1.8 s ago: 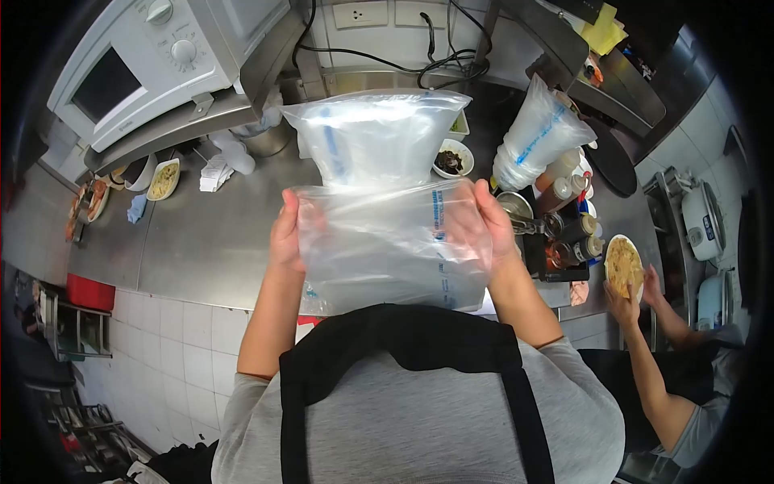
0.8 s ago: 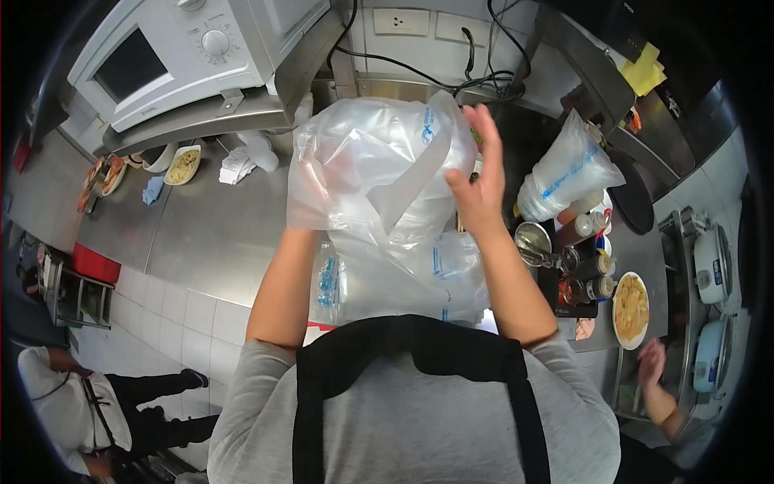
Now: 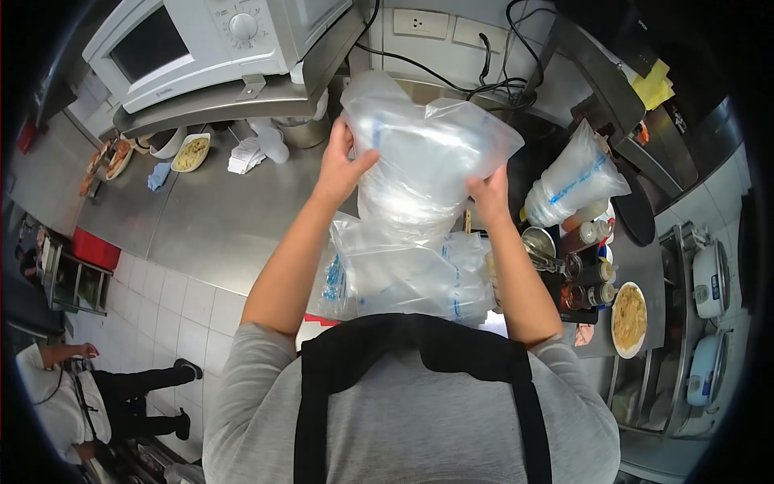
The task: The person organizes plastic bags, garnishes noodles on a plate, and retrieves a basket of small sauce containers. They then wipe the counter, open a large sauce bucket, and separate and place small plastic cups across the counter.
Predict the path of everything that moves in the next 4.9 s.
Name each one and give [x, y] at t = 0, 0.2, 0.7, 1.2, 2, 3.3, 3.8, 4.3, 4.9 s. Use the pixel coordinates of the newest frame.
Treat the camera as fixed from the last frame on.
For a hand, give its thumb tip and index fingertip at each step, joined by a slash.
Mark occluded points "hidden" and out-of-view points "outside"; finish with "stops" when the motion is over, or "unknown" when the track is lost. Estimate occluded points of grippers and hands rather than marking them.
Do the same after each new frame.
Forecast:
left hand: [385, 151]/[369, 120] [395, 193]/[376, 162] [402, 191]/[388, 168] [395, 298]/[398, 265] [395, 296]/[396, 265] [404, 296]/[404, 262] stops
right hand: [465, 178]/[477, 138] [437, 195]/[453, 165] [426, 188]/[453, 161] [485, 142]/[481, 134] [497, 125]/[493, 120] [638, 309]/[642, 305] [481, 141]/[477, 136] [452, 131]/[451, 132] [447, 146]/[447, 138]

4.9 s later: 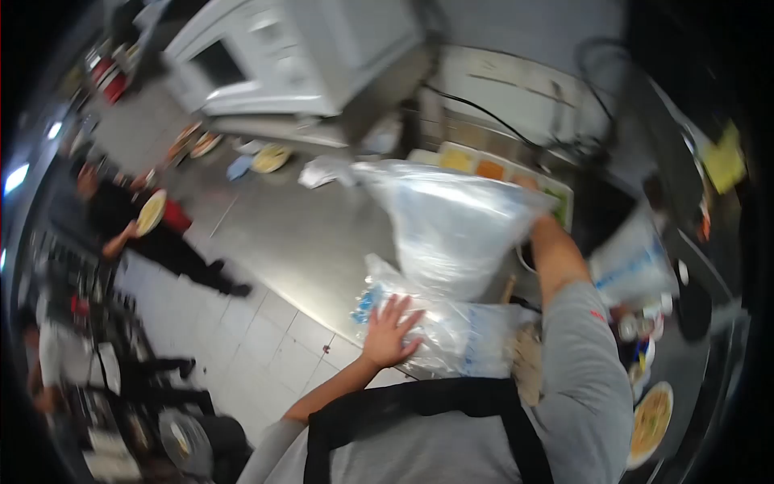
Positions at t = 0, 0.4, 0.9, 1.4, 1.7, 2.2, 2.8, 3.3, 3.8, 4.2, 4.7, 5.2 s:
metal tongs: [571, 342] [571, 342] [571, 342] [571, 342] [571, 342] [571, 342] [565, 334] [583, 353] [676, 399] [646, 422] [643, 427] [652, 418]
left hand: [423, 340]/[425, 312] [418, 340]/[418, 311] [418, 340]/[420, 312] [418, 343]/[418, 320] [432, 336]/[430, 315] [446, 335]/[437, 311] stops
right hand: [511, 200]/[513, 191] [518, 192]/[520, 185] [543, 212]/[543, 198] [645, 462]/[649, 458] [670, 429]/[667, 431] [668, 424]/[671, 422] [575, 361]/[579, 347] [604, 372]/[603, 366] [673, 423]/[683, 409] [650, 436]/[655, 428] [647, 439]/[651, 431] [656, 427]/[659, 420]

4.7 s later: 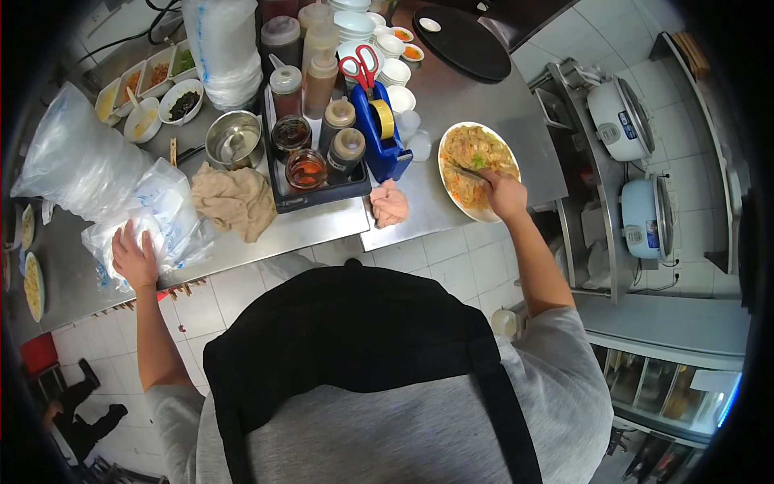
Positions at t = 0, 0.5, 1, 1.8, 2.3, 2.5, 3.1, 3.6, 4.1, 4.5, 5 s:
metal tongs: [468, 174] [465, 157] [465, 155] [468, 178] [477, 130] [467, 148] [471, 129] [467, 143] [491, 136] [510, 139] [528, 169]
right hand: [485, 183]/[484, 173] [479, 162]/[478, 154] [474, 160]/[473, 154] [478, 183]/[480, 177] [487, 137]/[487, 133] [477, 153]/[478, 147] [482, 137]/[484, 133] [478, 145]/[480, 142] [503, 138]/[504, 136] [521, 147]/[523, 146] [539, 180]/[540, 178]

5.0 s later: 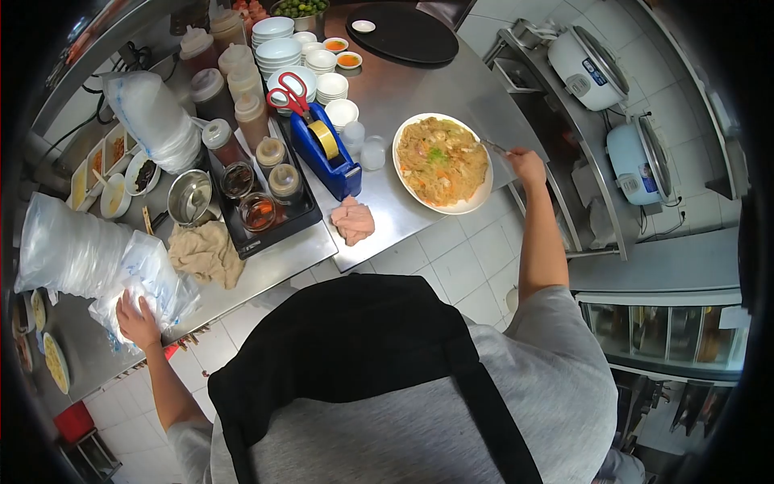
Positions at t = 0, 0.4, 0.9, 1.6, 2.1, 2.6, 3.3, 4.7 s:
metal tongs: [493, 146] [496, 148] [474, 123] [464, 151] [453, 185] [427, 177] [386, 122] [226, 197]
pink cloth: [352, 220] [352, 220] [352, 220] [352, 220] [352, 220] [352, 220] [352, 220] [514, 222]
right hand: [506, 154]/[508, 153] [510, 151]/[511, 150] [484, 125]/[492, 125] [479, 159]/[478, 149] [464, 193]/[464, 184] [437, 186]/[440, 176] [384, 151]/[401, 131] [517, 199]/[513, 199]

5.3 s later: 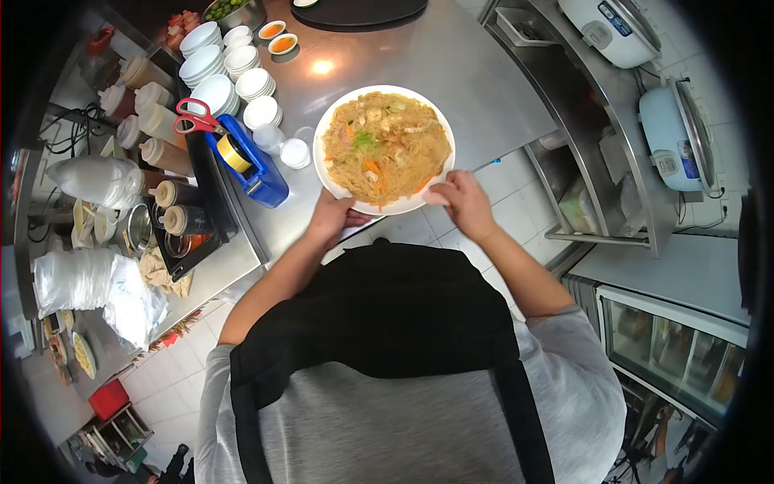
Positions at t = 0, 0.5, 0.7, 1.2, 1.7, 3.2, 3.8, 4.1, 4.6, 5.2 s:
white plate of orange-brown noodles: [385, 149] [394, 132] [397, 130] [399, 128] [404, 117] [406, 104] [402, 103] [402, 103] [395, 83] outside
pink cloth: [435, 196] [424, 194] [454, 178] [415, 195] [460, 163] [488, 102] [367, 198] [326, 226] [324, 213] [312, 207]
left hand: [355, 197]/[351, 180] [365, 177]/[360, 170] [354, 168]/[354, 155] [386, 176]/[375, 165] [354, 141]/[344, 132] [357, 136]/[341, 134] [365, 221]/[370, 194] [308, 247]/[300, 199] [315, 260]/[302, 230] [343, 222]/[316, 205]
right hand: [441, 196]/[435, 188] [424, 195]/[422, 185] [453, 177]/[451, 169] [414, 196]/[413, 187] [461, 163]/[456, 154] [489, 105]/[480, 97] [401, 199]/[388, 171] [417, 160]/[405, 156] [426, 131]/[420, 116] [392, 7]/[386, 1]

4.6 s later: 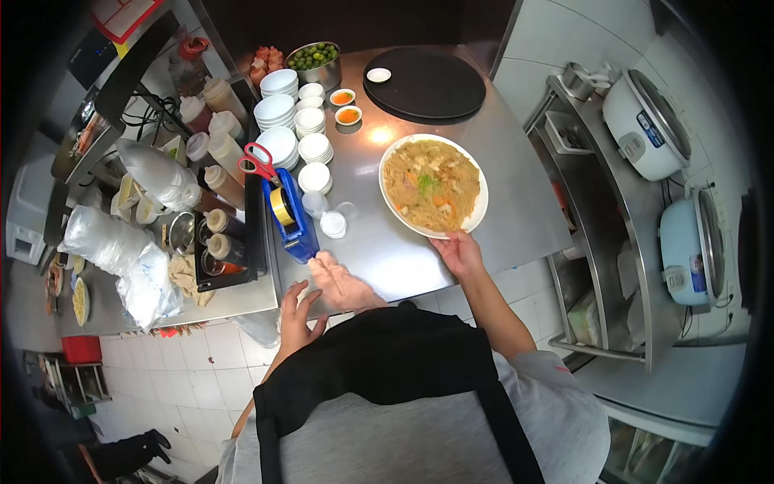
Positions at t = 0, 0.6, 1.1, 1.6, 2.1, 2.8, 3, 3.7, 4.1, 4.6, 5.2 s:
white plate of orange-brown noodles: [433, 185] [433, 79] [431, 73] [439, 68] stops
pink cloth: [343, 284] [335, 275] [333, 272] [329, 296] [233, 424] [159, 352] [311, 251] [378, 233] [371, 238] stops
left hand: [325, 320]/[322, 293] [358, 295]/[339, 274] [354, 293]/[340, 275] [324, 305]/[316, 292] [228, 427]/[222, 421] [152, 385]/[131, 356] [181, 340]/[173, 324] [189, 345]/[188, 343] [184, 336]/[189, 335] [183, 346]/[188, 349] [130, 319]/[122, 296]
right hand: [449, 234]/[448, 218] [448, 106]/[445, 98] [438, 90]/[437, 87] unknown

